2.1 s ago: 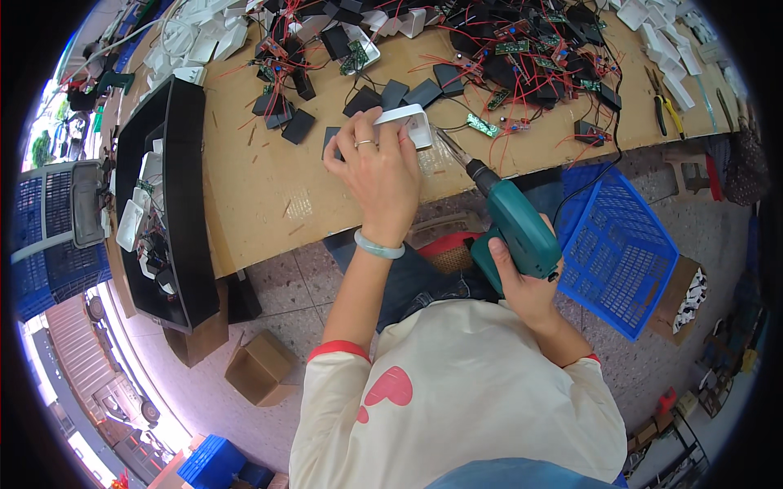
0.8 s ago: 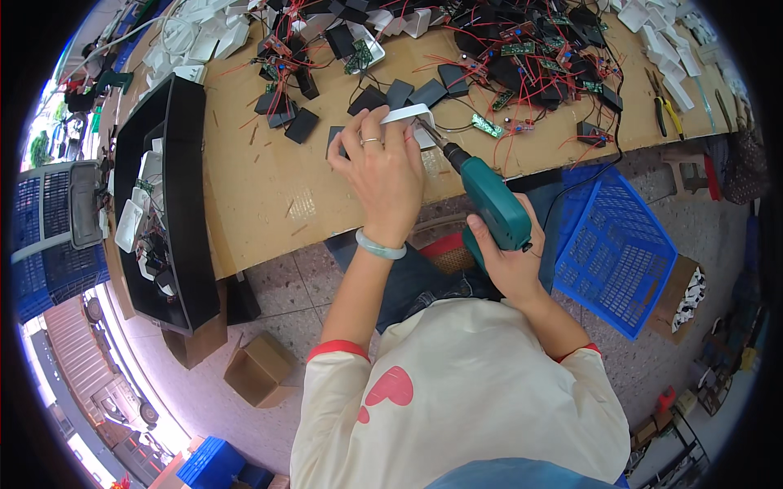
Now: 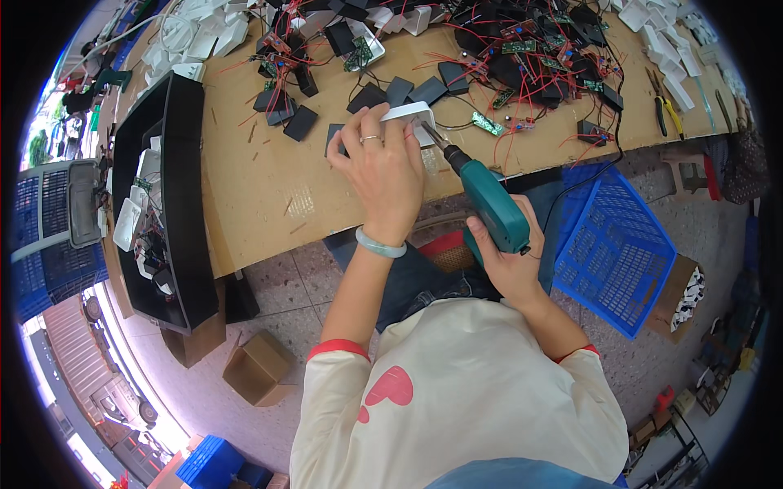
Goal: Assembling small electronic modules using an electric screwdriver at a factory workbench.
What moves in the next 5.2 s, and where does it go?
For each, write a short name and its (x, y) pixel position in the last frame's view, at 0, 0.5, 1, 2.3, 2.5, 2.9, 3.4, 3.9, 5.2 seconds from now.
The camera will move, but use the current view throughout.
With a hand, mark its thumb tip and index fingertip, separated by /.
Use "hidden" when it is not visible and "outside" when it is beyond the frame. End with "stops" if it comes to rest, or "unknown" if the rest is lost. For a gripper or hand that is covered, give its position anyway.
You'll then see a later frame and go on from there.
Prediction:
teal electric gun-shaped tool: (491, 202) (497, 206) (494, 201) (487, 201) (488, 201) (490, 203) (487, 202) (501, 210) (512, 217)
left hand: (407, 133)/(402, 125) (407, 134)/(398, 120) (407, 133)/(399, 120) (406, 134)/(398, 120) (405, 134)/(397, 121) (406, 133)/(399, 122) (405, 133)/(399, 123) (405, 132)/(397, 122) (393, 135)/(386, 134)
right hand: (469, 220)/(487, 209) (475, 225)/(490, 212) (473, 220)/(487, 205) (467, 218)/(487, 211) (468, 219)/(487, 213) (469, 220)/(489, 215) (468, 220)/(488, 214) (478, 228)/(493, 214) (484, 236)/(497, 221)

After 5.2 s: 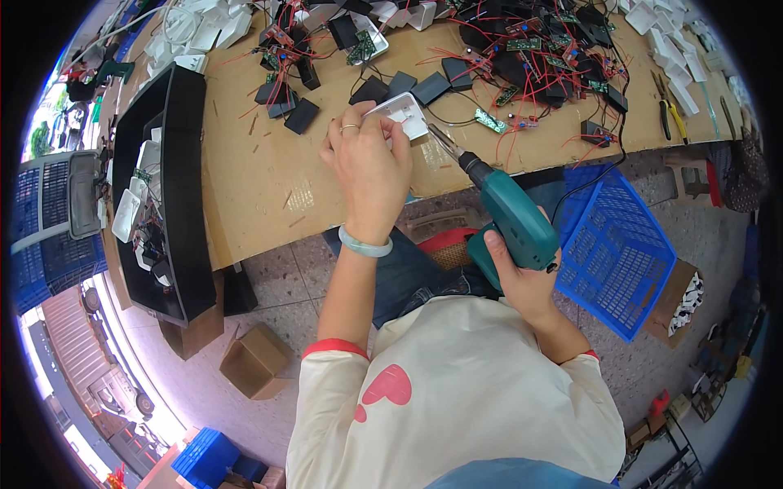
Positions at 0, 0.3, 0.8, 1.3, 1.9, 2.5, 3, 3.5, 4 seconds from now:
teal electric gun-shaped tool: (513, 215) (500, 204) (491, 198) (491, 199) (493, 199) (493, 201) (490, 204) (495, 204) (511, 221)
right hand: (484, 234)/(497, 219) (475, 224)/(489, 209) (470, 218)/(486, 205) (472, 219)/(488, 209) (472, 220)/(488, 209) (472, 221)/(488, 211) (470, 223)/(491, 221) (474, 223)/(490, 212) (486, 239)/(499, 224)

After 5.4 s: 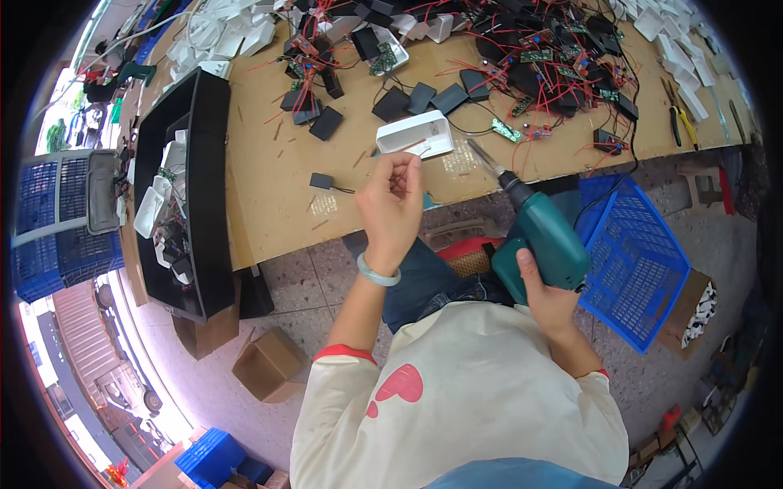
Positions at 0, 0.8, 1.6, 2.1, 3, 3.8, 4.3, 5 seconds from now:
teal electric gun-shaped tool: (544, 235) (511, 231) (512, 232) (539, 229) (524, 221) (510, 208) stops
left hand: (414, 160)/(410, 160) (418, 156)/(414, 157) (420, 156)/(415, 159) (428, 170)/(416, 157) (425, 147)/(418, 145) stops
right hand: (516, 250)/(530, 236) (491, 248)/(508, 234) (492, 247)/(508, 234) (511, 246)/(524, 231) (499, 241)/(512, 230) (487, 226)/(500, 214) (486, 224)/(498, 211) (487, 226)/(502, 222)

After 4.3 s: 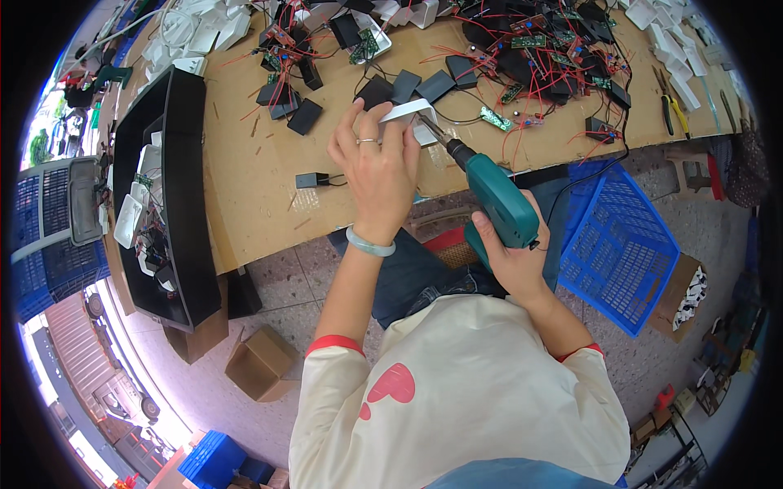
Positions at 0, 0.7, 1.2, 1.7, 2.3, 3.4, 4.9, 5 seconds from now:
teal electric gun-shaped tool: (498, 196) (498, 201) (500, 202) (508, 212) (523, 223) (527, 228) (541, 230) (538, 231)
right hand: (475, 215)/(487, 202) (476, 217)/(491, 213) (477, 222)/(491, 207) (483, 230)/(497, 213) (495, 238)/(508, 225) (496, 243)/(510, 232) (506, 247)/(519, 229) (505, 247)/(519, 229)

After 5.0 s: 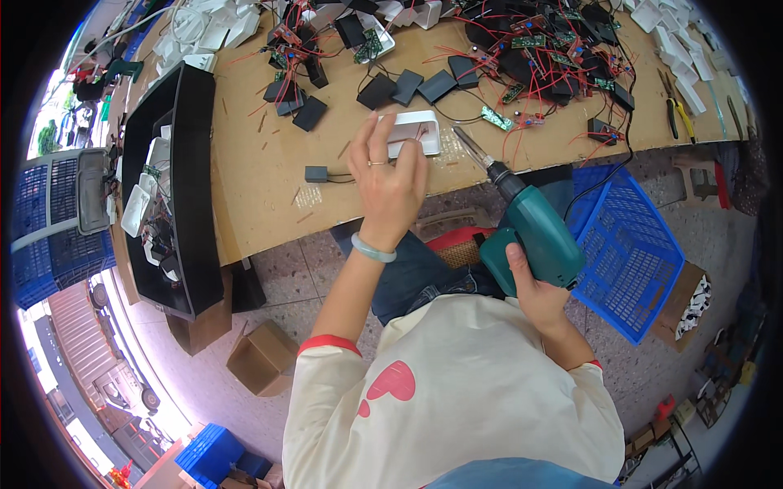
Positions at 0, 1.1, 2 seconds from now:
teal electric gun-shaped tool: (538, 231) (522, 234) (505, 214)
left hand: (417, 152)/(413, 145) (426, 139)/(420, 134) (418, 141)/(412, 136)
right hand: (504, 247)/(519, 229) (496, 247)/(511, 235) (484, 232)/(499, 218)

